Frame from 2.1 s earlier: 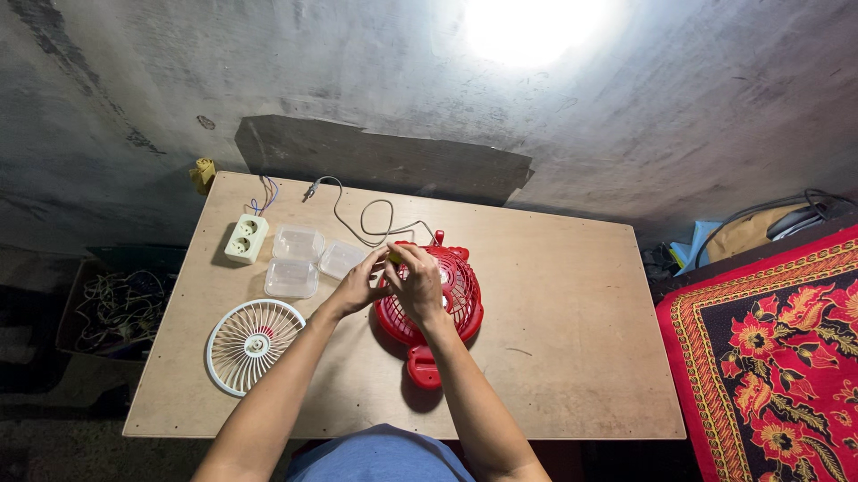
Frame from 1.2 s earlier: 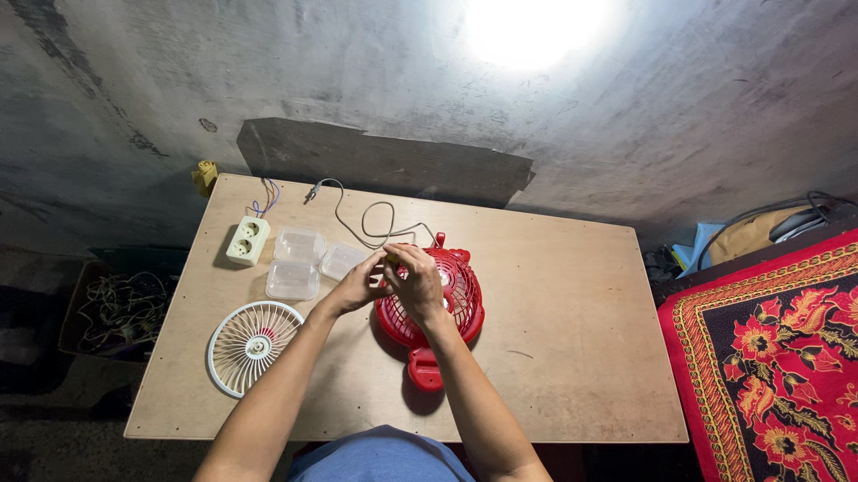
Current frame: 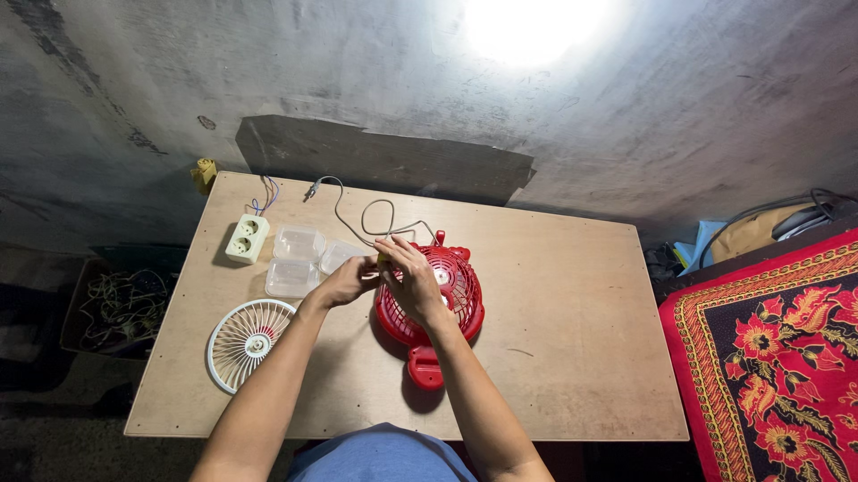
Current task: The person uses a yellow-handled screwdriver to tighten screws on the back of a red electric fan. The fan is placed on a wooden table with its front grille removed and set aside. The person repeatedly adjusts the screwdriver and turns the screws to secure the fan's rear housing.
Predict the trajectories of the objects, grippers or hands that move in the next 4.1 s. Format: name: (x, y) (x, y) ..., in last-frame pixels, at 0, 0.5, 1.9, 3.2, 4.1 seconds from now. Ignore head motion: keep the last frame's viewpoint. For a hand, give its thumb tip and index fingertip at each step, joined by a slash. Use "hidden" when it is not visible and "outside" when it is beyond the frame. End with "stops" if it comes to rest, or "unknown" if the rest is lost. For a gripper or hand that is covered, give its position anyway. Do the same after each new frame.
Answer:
right hand: (382, 267)/(375, 243) (378, 258)/(389, 248) (382, 269)/(381, 245) (379, 260)/(394, 247) (388, 267)/(400, 249)

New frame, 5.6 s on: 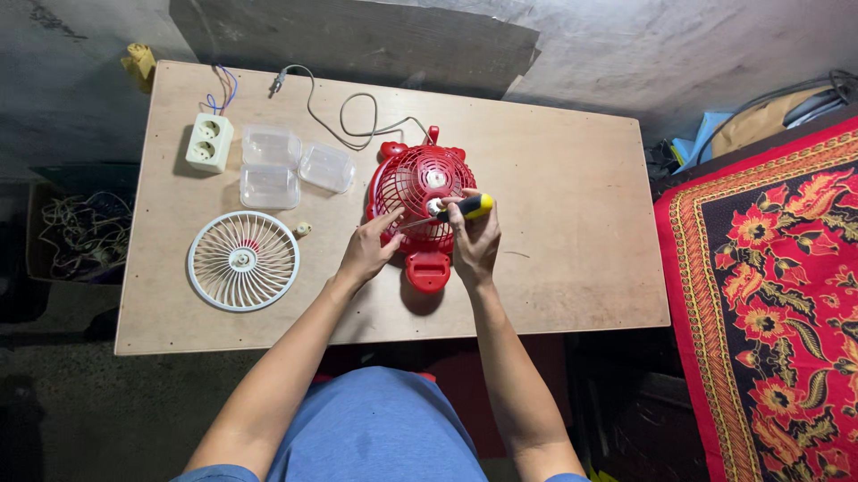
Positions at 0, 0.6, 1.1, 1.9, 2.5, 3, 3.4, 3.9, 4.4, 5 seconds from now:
yellow and black screwdriver: (465, 209) (448, 216) (422, 219) (416, 210) (410, 220) (411, 210) (417, 209) (413, 212) stops
left hand: (400, 237)/(400, 209) (387, 267)/(389, 238) (402, 252)/(400, 224) (404, 233)/(408, 220) (406, 243)/(416, 216) (410, 230)/(408, 218) (421, 238)/(409, 195) (408, 232)/(414, 214) (419, 238)/(411, 195) (401, 235)/(419, 219)
right hand: (454, 206)/(465, 190) (429, 215)/(436, 207) (403, 230)/(412, 212) (403, 213)/(422, 206) (405, 227)/(397, 197) (396, 211)/(421, 196) (408, 211)/(415, 204) (407, 232)/(410, 188) (412, 226)/(410, 204) (415, 239)/(404, 196)

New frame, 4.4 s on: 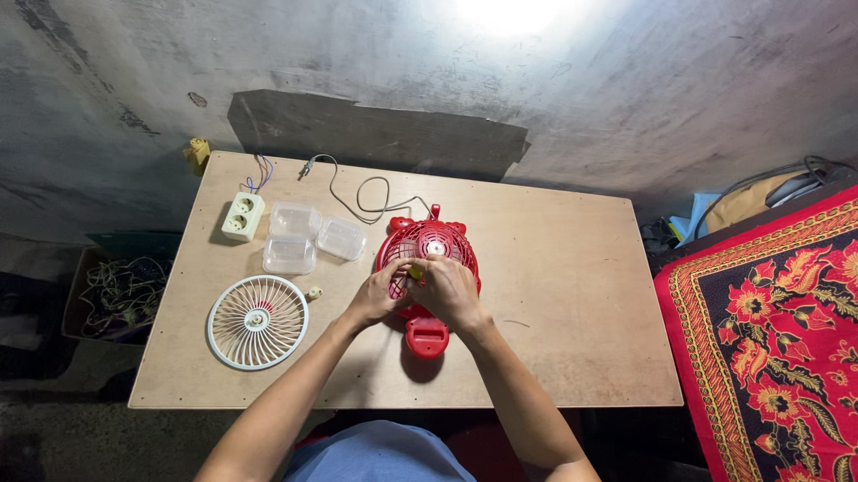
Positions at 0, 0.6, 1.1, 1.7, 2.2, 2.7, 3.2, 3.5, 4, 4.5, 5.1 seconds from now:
left hand: (418, 297)/(413, 258) (403, 295)/(420, 281) (418, 294)/(411, 267) (414, 288)/(411, 268) (415, 287)/(421, 268) (416, 278)/(405, 265) (408, 287)/(417, 272) (413, 287)/(405, 267) (408, 295)/(414, 262) (415, 281)/(403, 266) (406, 291)/(419, 266)
right hand: (410, 283)/(409, 264) (412, 295)/(403, 256) (402, 271)/(415, 263) (400, 273)/(418, 258) (415, 278)/(403, 256) (402, 265)/(420, 260) (412, 281)/(396, 256) (398, 270)/(418, 262) (404, 271)/(398, 255) (401, 267)/(420, 259) (412, 270)/(415, 254)

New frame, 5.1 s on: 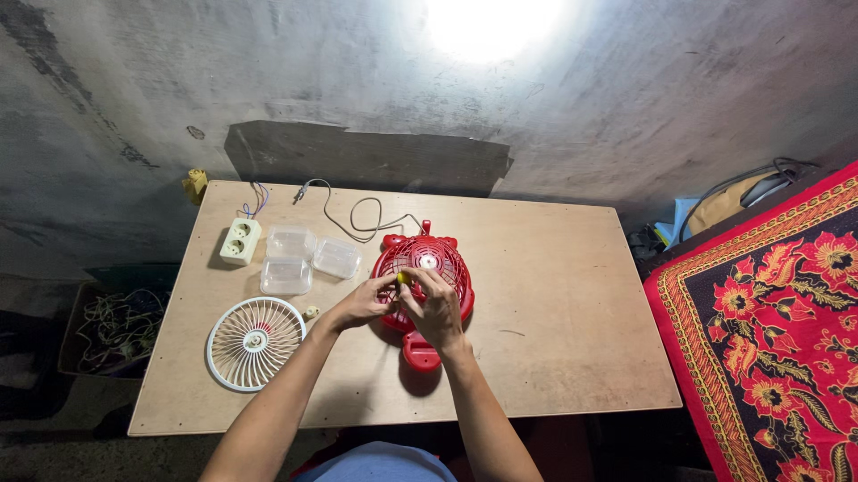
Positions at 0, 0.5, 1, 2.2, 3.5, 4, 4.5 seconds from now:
left hand: (400, 306)/(411, 281) (410, 294)/(402, 278) (403, 298)/(410, 279) (414, 295)/(407, 278) (409, 297)/(408, 287) (412, 304)/(406, 271) (407, 292)/(400, 283)

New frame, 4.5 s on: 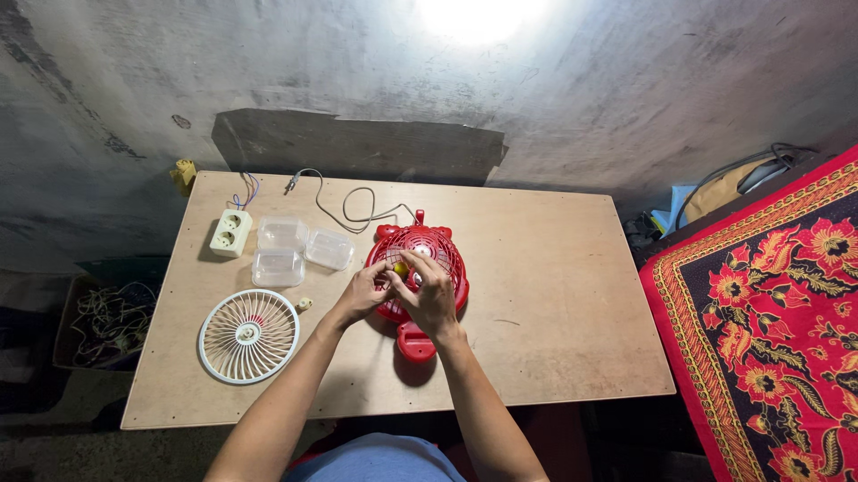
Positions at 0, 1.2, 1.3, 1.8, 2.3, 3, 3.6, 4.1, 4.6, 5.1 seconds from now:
left hand: (402, 285)/(395, 276) (408, 296)/(400, 259) (403, 299)/(401, 252) (401, 289)/(404, 272) (403, 296)/(404, 256) (407, 293)/(398, 271) (398, 290)/(406, 271) (402, 293)/(407, 260) (406, 290)/(399, 274) (401, 290)/(406, 275)

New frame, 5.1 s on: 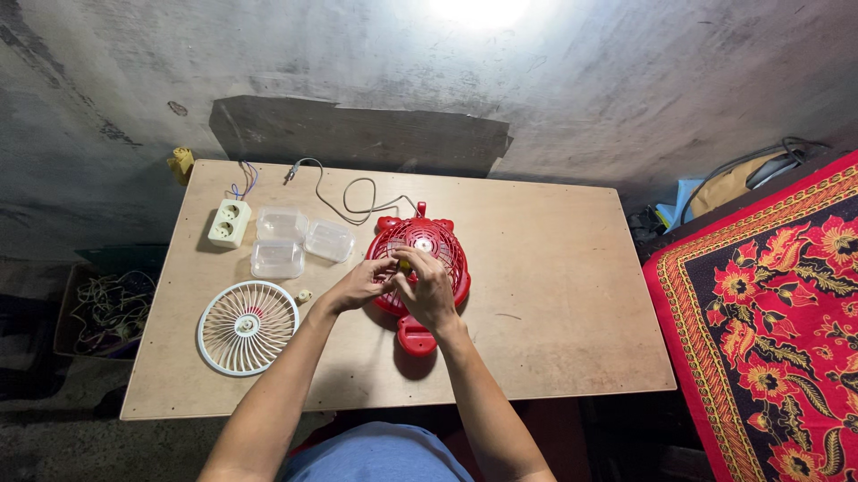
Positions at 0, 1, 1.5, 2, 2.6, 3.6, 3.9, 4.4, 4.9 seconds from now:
left hand: (400, 282)/(405, 267) (396, 280)/(402, 267) (401, 292)/(406, 258) (402, 280)/(396, 266) (400, 282)/(406, 269) (400, 276)/(399, 266) (407, 287)/(401, 254) (398, 277)/(405, 263) (400, 284)/(406, 248)

